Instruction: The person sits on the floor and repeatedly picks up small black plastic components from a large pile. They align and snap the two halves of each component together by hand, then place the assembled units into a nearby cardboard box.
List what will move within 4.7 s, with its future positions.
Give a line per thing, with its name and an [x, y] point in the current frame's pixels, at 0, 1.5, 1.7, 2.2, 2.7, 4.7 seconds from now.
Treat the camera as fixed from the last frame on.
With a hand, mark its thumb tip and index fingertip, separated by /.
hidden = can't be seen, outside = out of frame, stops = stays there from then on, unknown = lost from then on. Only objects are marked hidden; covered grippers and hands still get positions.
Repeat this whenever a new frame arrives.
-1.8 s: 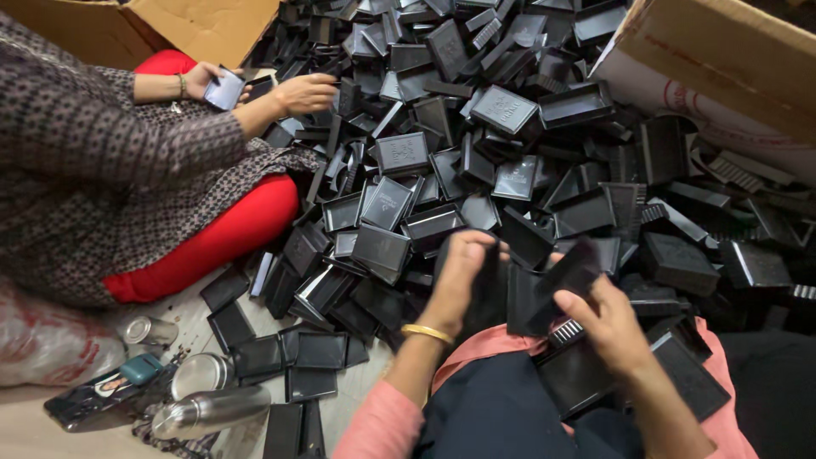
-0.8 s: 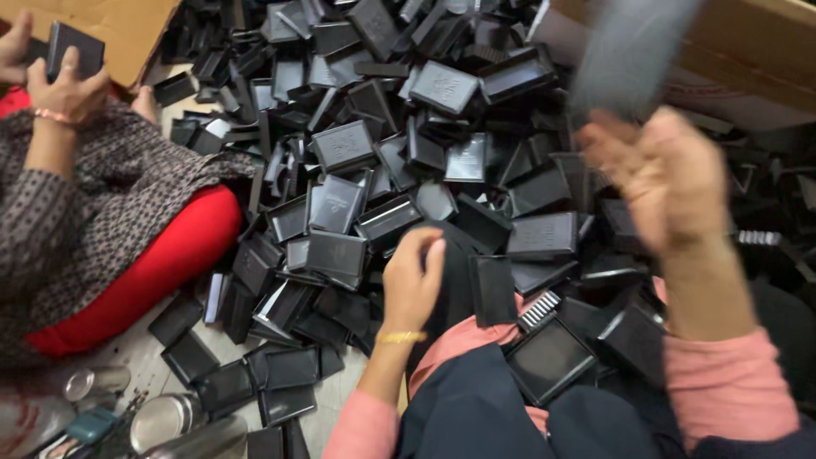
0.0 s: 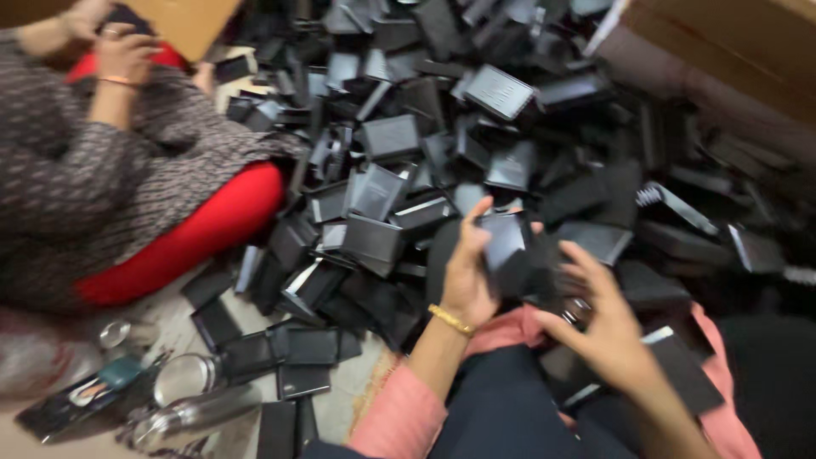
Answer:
black plastic case lid: [379, 194] [397, 182] [458, 152] [562, 261] [552, 261] hidden
black plastic case base: [595, 242] [581, 235] [588, 242] [597, 251] [563, 261] hidden
left hand: [483, 231]/[494, 200] [393, 151]/[379, 159] [473, 160]/[448, 138] [553, 238]/[569, 212] [534, 220]/[552, 209] [463, 192]/[464, 188]
right hand: [546, 317]/[577, 243] [573, 277]/[577, 227] [589, 276]/[602, 238] [612, 301]/[635, 251] [559, 309]/[580, 261] [674, 145]/[656, 145]

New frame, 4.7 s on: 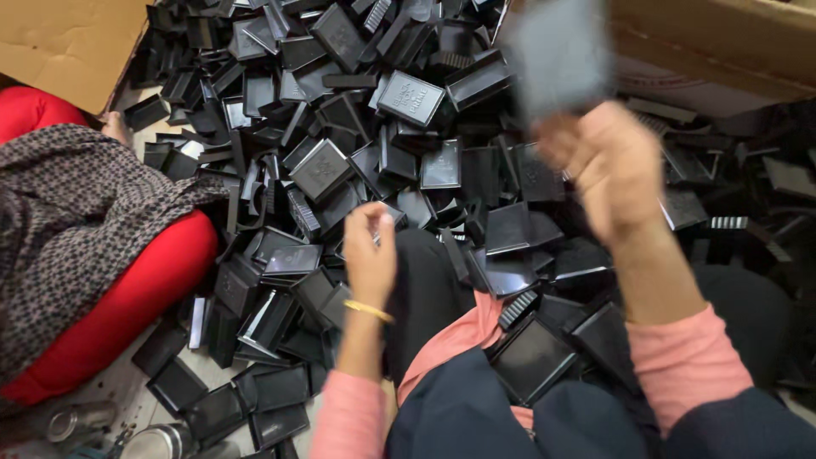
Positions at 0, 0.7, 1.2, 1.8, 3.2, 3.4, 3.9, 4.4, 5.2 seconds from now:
black plastic case lid: hidden [362, 245] [438, 296] [554, 72] hidden hidden hidden hidden hidden
black plastic case base: [507, 272] [442, 300] [447, 299] [557, 77] hidden hidden hidden hidden hidden
black plastic case: hidden hidden hidden hidden [460, 273] [459, 270] [466, 288] [442, 284] hidden
left hand: [387, 215]/[388, 208] [346, 233]/[346, 199] [413, 268]/[438, 259] [281, 235]/[274, 234] [420, 243]/[452, 226] [418, 244]/[451, 224] [440, 247]/[456, 251] [376, 228]/[384, 241] [318, 278]/[316, 242]
right hand: [565, 140]/[550, 141] [447, 327]/[453, 283] [449, 327]/[453, 278] [586, 142]/[575, 133] [466, 320]/[478, 270] [466, 324]/[482, 271] [487, 314]/[474, 283] [483, 265]/[494, 265] [458, 265]/[452, 197]

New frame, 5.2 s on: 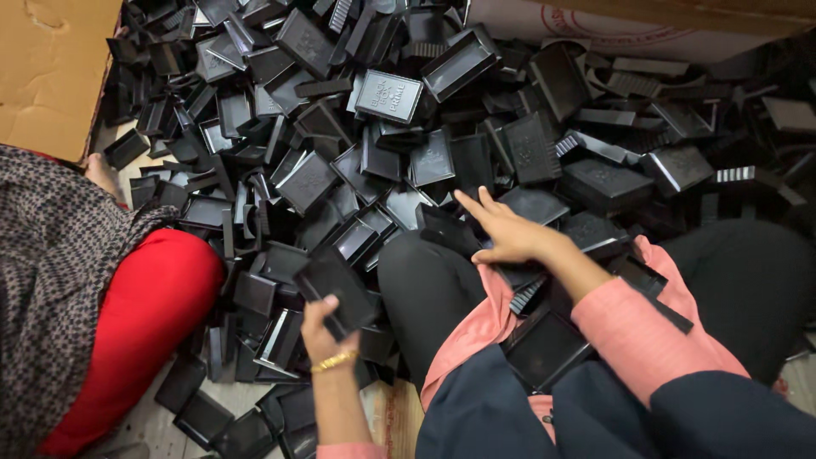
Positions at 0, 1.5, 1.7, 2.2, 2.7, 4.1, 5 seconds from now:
black plastic case lid: [337, 293] [497, 282] [537, 330] [477, 272] hidden hidden hidden
black plastic case base: hidden [505, 284] [545, 328] [485, 274] hidden hidden hidden
black plastic open tray: hidden hidden hidden hidden [464, 265] [500, 214] [500, 214]
black plastic case: hidden hidden hidden hidden [594, 197] [474, 327] hidden
black plastic case half: hidden hidden hidden hidden hidden [510, 267] [513, 249]
left hand: [330, 296]/[321, 259] [473, 285]/[499, 260] [493, 270]/[492, 274] [429, 268]/[432, 263] [442, 286]/[432, 278] [425, 285]/[444, 287] [483, 257]/[471, 220]
right hand: [470, 260]/[453, 190] [505, 305]/[505, 255] [520, 301]/[498, 291] [514, 259]/[515, 241] [587, 223]/[609, 180] [482, 333]/[464, 308] [545, 243]/[515, 218]

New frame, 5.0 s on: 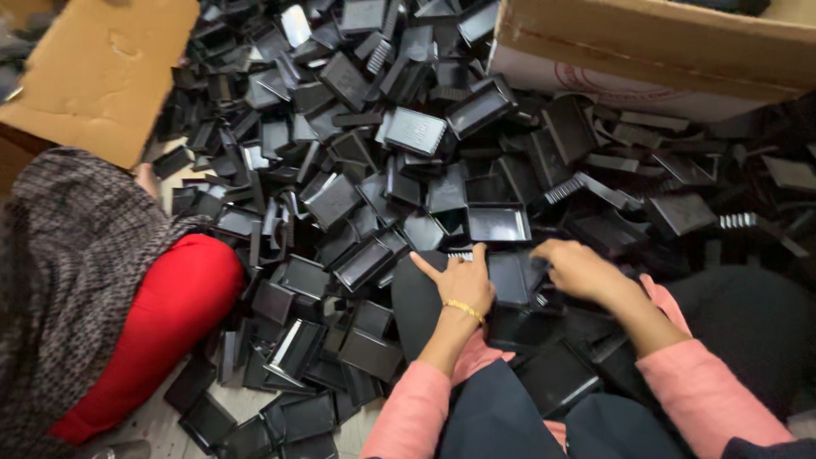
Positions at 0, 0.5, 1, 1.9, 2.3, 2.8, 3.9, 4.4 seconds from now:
black plastic case lid: hidden [386, 306] [341, 321] [470, 322] [465, 317] [461, 314] hidden hidden
black plastic case half: [513, 277] [519, 249] [543, 59] hidden hidden hidden hidden hidden
left hand: [484, 282]/[475, 246] [371, 314]/[364, 271] [292, 313]/[320, 289] [433, 289]/[464, 266] [428, 286]/[452, 262] [416, 288]/[444, 266] [409, 243]/[397, 248] [343, 302]/[351, 285]
right hand: [543, 273]/[515, 247] [515, 289]/[520, 228] [567, 113]/[540, 96] [478, 305]/[489, 264] [471, 330]/[476, 277] [473, 328]/[470, 287] [537, 244]/[552, 174] [524, 243]/[516, 218]

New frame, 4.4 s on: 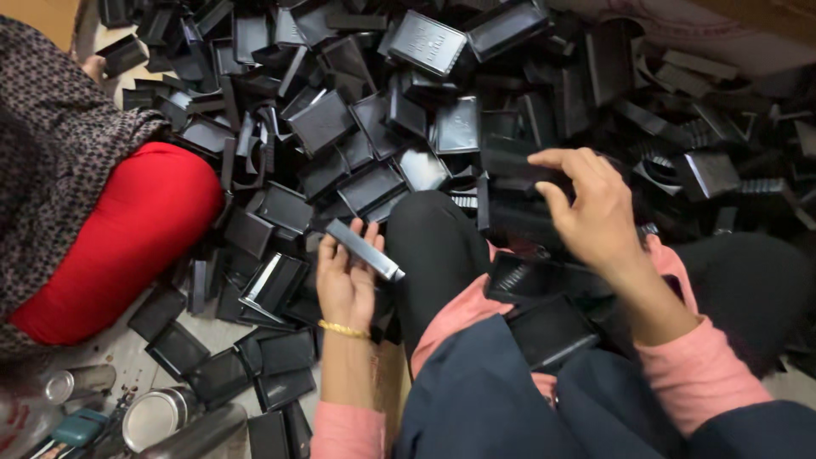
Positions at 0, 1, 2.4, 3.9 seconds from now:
black plastic case lid: [363, 250] [302, 231] hidden hidden
black plastic case base: [523, 198] [273, 98] hidden hidden
left hand: [333, 237]/[343, 219] [251, 226]/[284, 200] [263, 125]/[252, 111] [271, 204]/[312, 211]
right hand: [541, 190]/[538, 160] [288, 138]/[248, 68] [411, 158]/[411, 111] [344, 242]/[333, 229]

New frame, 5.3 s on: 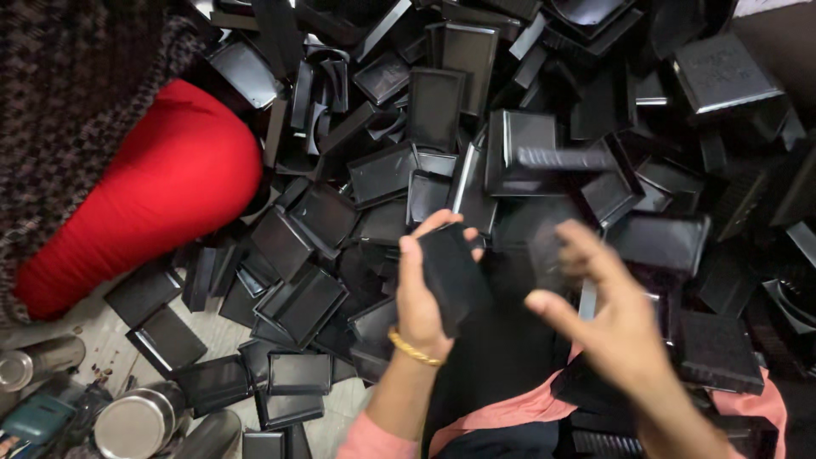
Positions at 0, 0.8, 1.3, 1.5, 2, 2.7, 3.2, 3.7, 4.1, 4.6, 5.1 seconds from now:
black plastic case lid: [453, 274] [468, 310] hidden hidden hidden hidden hidden hidden hidden hidden hidden
black plastic case base: [548, 255] [477, 320] hidden hidden hidden hidden hidden hidden hidden hidden hidden
black plastic case lid: hidden hidden hidden [400, 249] [387, 296] [456, 317] [316, 260] [281, 310] [250, 341] hidden hidden
black plastic case base: hidden hidden hidden hidden [532, 324] [469, 317] [324, 260] [285, 305] [254, 337] hidden hidden
left hand: [402, 237]/[446, 211] [455, 262]/[429, 272] [422, 211]/[407, 212] [409, 260]/[381, 239] [344, 260]/[389, 220] [427, 285]/[445, 244] [272, 272]/[317, 221] [223, 307]/[259, 259] [203, 320]/[227, 274] [265, 265]/[271, 241] [262, 229]/[259, 203]
right hand: [535, 297]/[571, 225] [494, 352]/[505, 331] [573, 197]/[608, 136] [538, 213]/[558, 195] [533, 364]/[552, 298] [468, 368]/[485, 284] [329, 320]/[333, 244] [307, 341]/[331, 285] [298, 360]/[306, 319] [203, 373]/[192, 333] [563, 302]/[579, 281]

